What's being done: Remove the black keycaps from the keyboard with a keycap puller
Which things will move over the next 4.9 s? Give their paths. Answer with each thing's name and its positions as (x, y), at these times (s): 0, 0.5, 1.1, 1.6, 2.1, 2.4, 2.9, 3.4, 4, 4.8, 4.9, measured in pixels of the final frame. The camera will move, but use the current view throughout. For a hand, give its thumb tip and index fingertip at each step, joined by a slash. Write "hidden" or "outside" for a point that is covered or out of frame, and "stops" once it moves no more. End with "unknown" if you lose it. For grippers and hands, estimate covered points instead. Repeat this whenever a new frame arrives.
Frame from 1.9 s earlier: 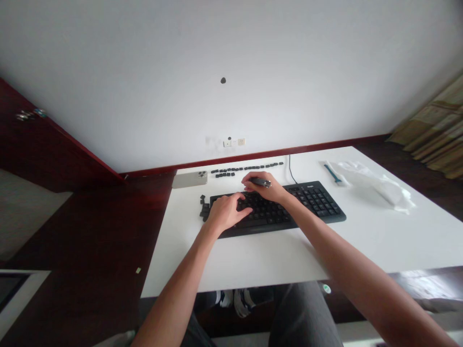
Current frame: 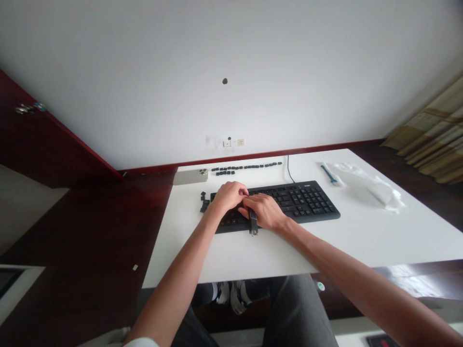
black keycap puller: (252, 220) (253, 221) (253, 221) (256, 214) (266, 207) (270, 197) (273, 194) stops
black keycap: hidden hidden hidden hidden (249, 186) (241, 187) (235, 183) (239, 179) (239, 179) (239, 175) (238, 174)
left hand: (242, 197)/(248, 198) (244, 196)/(247, 198) (245, 193)/(246, 196) (248, 189)/(247, 188) (248, 188)/(249, 182) (248, 190)/(249, 186) (237, 186)/(240, 183) (238, 183)/(241, 181) (237, 179)/(239, 177) (239, 178)/(238, 174) (240, 178)/(239, 175)
right hand: (241, 209)/(249, 212) (244, 205)/(248, 211) (244, 206)/(247, 210) (246, 200)/(247, 204) (251, 192)/(252, 196) (259, 184)/(261, 190) (262, 181)/(264, 188) stops

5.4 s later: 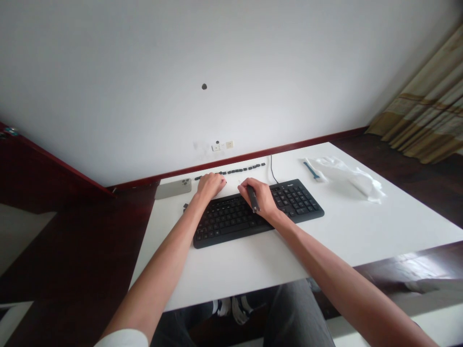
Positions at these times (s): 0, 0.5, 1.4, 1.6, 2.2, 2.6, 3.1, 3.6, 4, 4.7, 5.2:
black keycap puller: (252, 198) (252, 198) (252, 197) (251, 197) (251, 197) (252, 198) (252, 198) (252, 197) (261, 187) (249, 190) (247, 194)
left hand: (223, 181)/(222, 186) (224, 178)/(224, 181) (220, 180)/(226, 176) (221, 181)/(226, 178) (222, 180)/(222, 180) (220, 179)/(221, 180) (220, 180)/(221, 182) (221, 178)/(220, 178) (213, 188)/(213, 191) (228, 200)/(229, 204) (229, 201)/(230, 207)
right hand: (241, 186)/(244, 193) (241, 187)/(244, 192) (241, 187)/(244, 192) (241, 187)/(243, 193) (241, 188)/(244, 193) (240, 187)/(243, 193) (240, 188)/(243, 193) (240, 187)/(244, 192) (244, 178)/(244, 187) (234, 190)/(238, 193) (233, 196)/(236, 198)

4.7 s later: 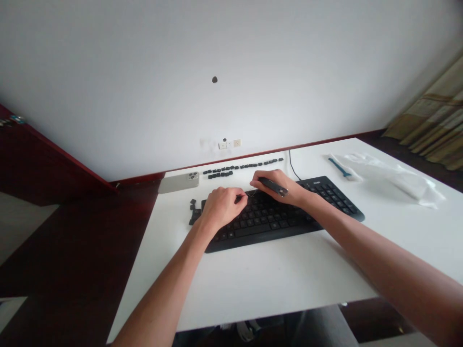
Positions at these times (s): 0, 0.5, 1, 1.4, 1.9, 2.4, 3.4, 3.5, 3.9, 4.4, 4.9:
black keycap puller: (271, 185) (269, 189) (267, 193) (267, 179) (267, 187) (268, 212) (269, 226) (268, 227) (268, 226) (268, 230) (272, 218)
left hand: (243, 196)/(244, 201) (246, 197)/(245, 204) (239, 198)/(245, 201) (243, 201)/(248, 203) (247, 204)/(248, 207) (235, 195)/(242, 194) (249, 201)/(249, 202) (249, 201)/(249, 202) (247, 202)/(248, 202) (247, 202)/(251, 203) (247, 189)/(244, 191)
right hand: (253, 184)/(256, 188) (251, 191)/(253, 194) (252, 195)/(258, 201) (253, 184)/(259, 195) (253, 190)/(258, 197) (255, 205)/(268, 210) (247, 213)/(256, 216) (248, 213)/(256, 216) (250, 211)/(252, 213) (252, 209)/(261, 217) (251, 203)/(258, 208)

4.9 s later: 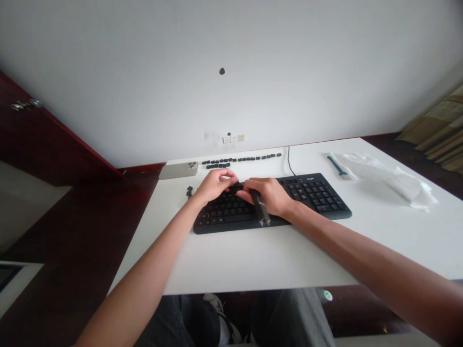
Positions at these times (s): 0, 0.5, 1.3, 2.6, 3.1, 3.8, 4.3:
black keycap puller: (260, 207) (255, 186) (250, 185) (267, 169) (266, 169) (266, 167) (275, 166)
black keycap: hidden (241, 181) (242, 177) (234, 176) (231, 173) (235, 167) hidden
left hand: (240, 179)/(237, 181) (242, 177)/(240, 179) (240, 176)/(242, 175) (231, 170)/(235, 171) (231, 175)/(236, 171) (232, 169)/(236, 166) (232, 170)/(235, 165)
right hand: (241, 192)/(248, 197) (250, 181)/(243, 177) (250, 183)/(243, 176) (270, 172)/(262, 167) (269, 172)/(262, 167) (270, 169)/(263, 165) (269, 165)/(262, 166)

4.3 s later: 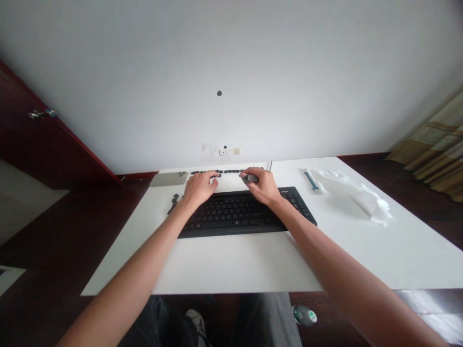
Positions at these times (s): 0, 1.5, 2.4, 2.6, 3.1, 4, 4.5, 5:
black keycap puller: (250, 178) (244, 192) (245, 179) (242, 180) (246, 179) (237, 188) (235, 197) (233, 206)
left hand: (215, 180)/(219, 176) (223, 199)/(226, 201) (217, 201)/(227, 201) (218, 200)/(226, 201) (218, 203)/(229, 199) (218, 204)/(227, 202) (221, 201)/(221, 205) (224, 200)/(225, 201)
right hand: (245, 177)/(240, 178) (229, 189)/(233, 196) (228, 186)/(231, 194) (224, 187)/(230, 196) (228, 179)/(231, 187) (228, 188)/(226, 191) (220, 197)/(223, 202) (213, 204)/(226, 211)

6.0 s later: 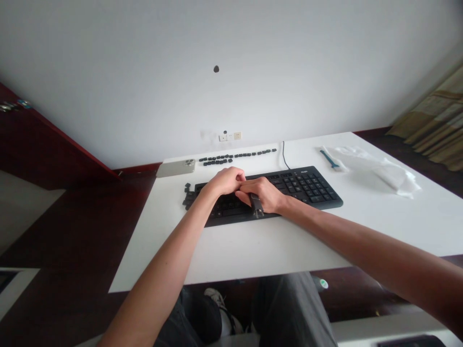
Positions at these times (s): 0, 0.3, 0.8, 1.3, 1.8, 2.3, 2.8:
black keycap puller: (255, 204) (255, 205) (255, 210) (251, 207) (251, 206) (261, 195) (271, 186)
left hand: (238, 187)/(243, 188) (238, 187)/(243, 188) (238, 187)/(244, 189) (240, 186)/(244, 188) (245, 177)/(242, 182) (244, 173)/(243, 174) (248, 175)/(248, 170)
right hand: (239, 194)/(251, 203) (239, 194)/(250, 203) (238, 197)/(250, 204) (237, 196)/(250, 201) (236, 193)/(248, 199) (241, 184)/(249, 191) (253, 168)/(256, 179)

